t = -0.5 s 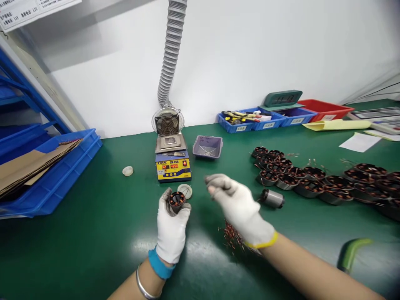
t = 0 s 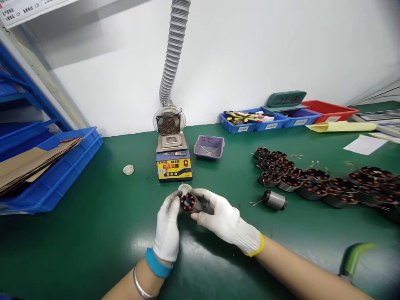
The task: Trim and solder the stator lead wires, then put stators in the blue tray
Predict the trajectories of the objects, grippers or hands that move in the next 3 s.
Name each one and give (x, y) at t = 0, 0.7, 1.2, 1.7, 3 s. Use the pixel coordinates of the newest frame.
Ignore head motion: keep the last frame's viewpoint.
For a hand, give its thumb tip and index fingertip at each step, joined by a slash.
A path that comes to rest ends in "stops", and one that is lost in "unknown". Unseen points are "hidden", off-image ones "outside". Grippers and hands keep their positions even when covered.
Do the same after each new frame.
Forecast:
copper-wound stator: (190, 203) (199, 192) (196, 188) (199, 184) (174, 129)
left hand: (179, 199)/(183, 193) (169, 195)/(170, 205) (220, 241)/(214, 243) (220, 240)/(213, 244) (220, 241)/(219, 227)
right hand: (193, 214)/(189, 193) (197, 193)/(195, 187) (192, 184)/(193, 186) (197, 191)/(196, 176) (169, 135)/(177, 128)

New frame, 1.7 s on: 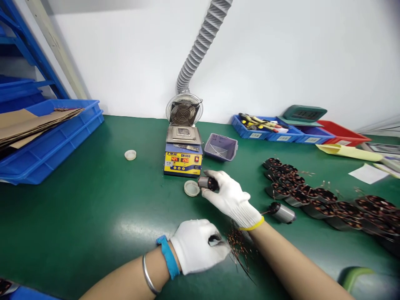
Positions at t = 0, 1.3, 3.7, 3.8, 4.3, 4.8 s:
copper-wound stator: (208, 182) (191, 118) hidden hidden hidden hidden
copper-wound stator: (283, 213) hidden hidden hidden (192, 231) (194, 236)
left hand: (226, 244)/(217, 246) (225, 245)/(223, 229) outside/(4, 281) (163, 218)/(172, 216) (194, 201)/(203, 228) (201, 208)/(208, 236)
right hand: (205, 189)/(206, 174) (184, 124)/(193, 118) unknown

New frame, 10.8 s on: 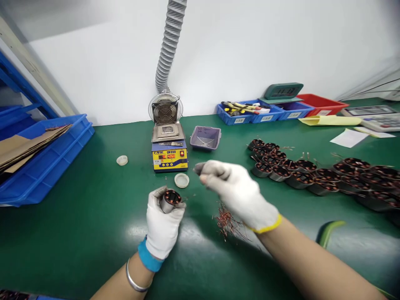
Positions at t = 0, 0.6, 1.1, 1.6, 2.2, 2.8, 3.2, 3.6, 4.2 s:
copper-wound stator: (171, 201) (178, 191) (184, 200) (197, 170) (189, 166) (195, 173) (182, 117) (173, 109) (171, 112)
left hand: (183, 200)/(167, 189) (176, 201)/(164, 182) (151, 192)/(168, 179) (191, 206)/(189, 198) (203, 219)/(199, 201) (204, 225)/(200, 205) (206, 228)/(202, 207) (211, 236)/(206, 212) (210, 231)/(204, 208)
right hand: (205, 176)/(210, 184) (180, 202)/(177, 183) (183, 190)/(184, 196) (192, 164)/(196, 170) (183, 162)/(187, 169) (194, 178)/(193, 166) (177, 124)/(180, 112) (168, 110)/(171, 111) (167, 108)/(168, 115)

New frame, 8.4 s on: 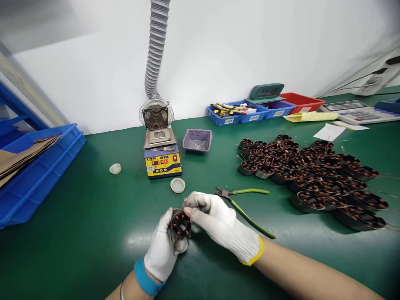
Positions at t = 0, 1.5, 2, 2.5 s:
copper-wound stator: (181, 224) (178, 233) (169, 217) (144, 213)
left hand: (172, 207)/(182, 221) (168, 204)/(180, 226) (167, 206)/(173, 208) (154, 206)/(139, 200)

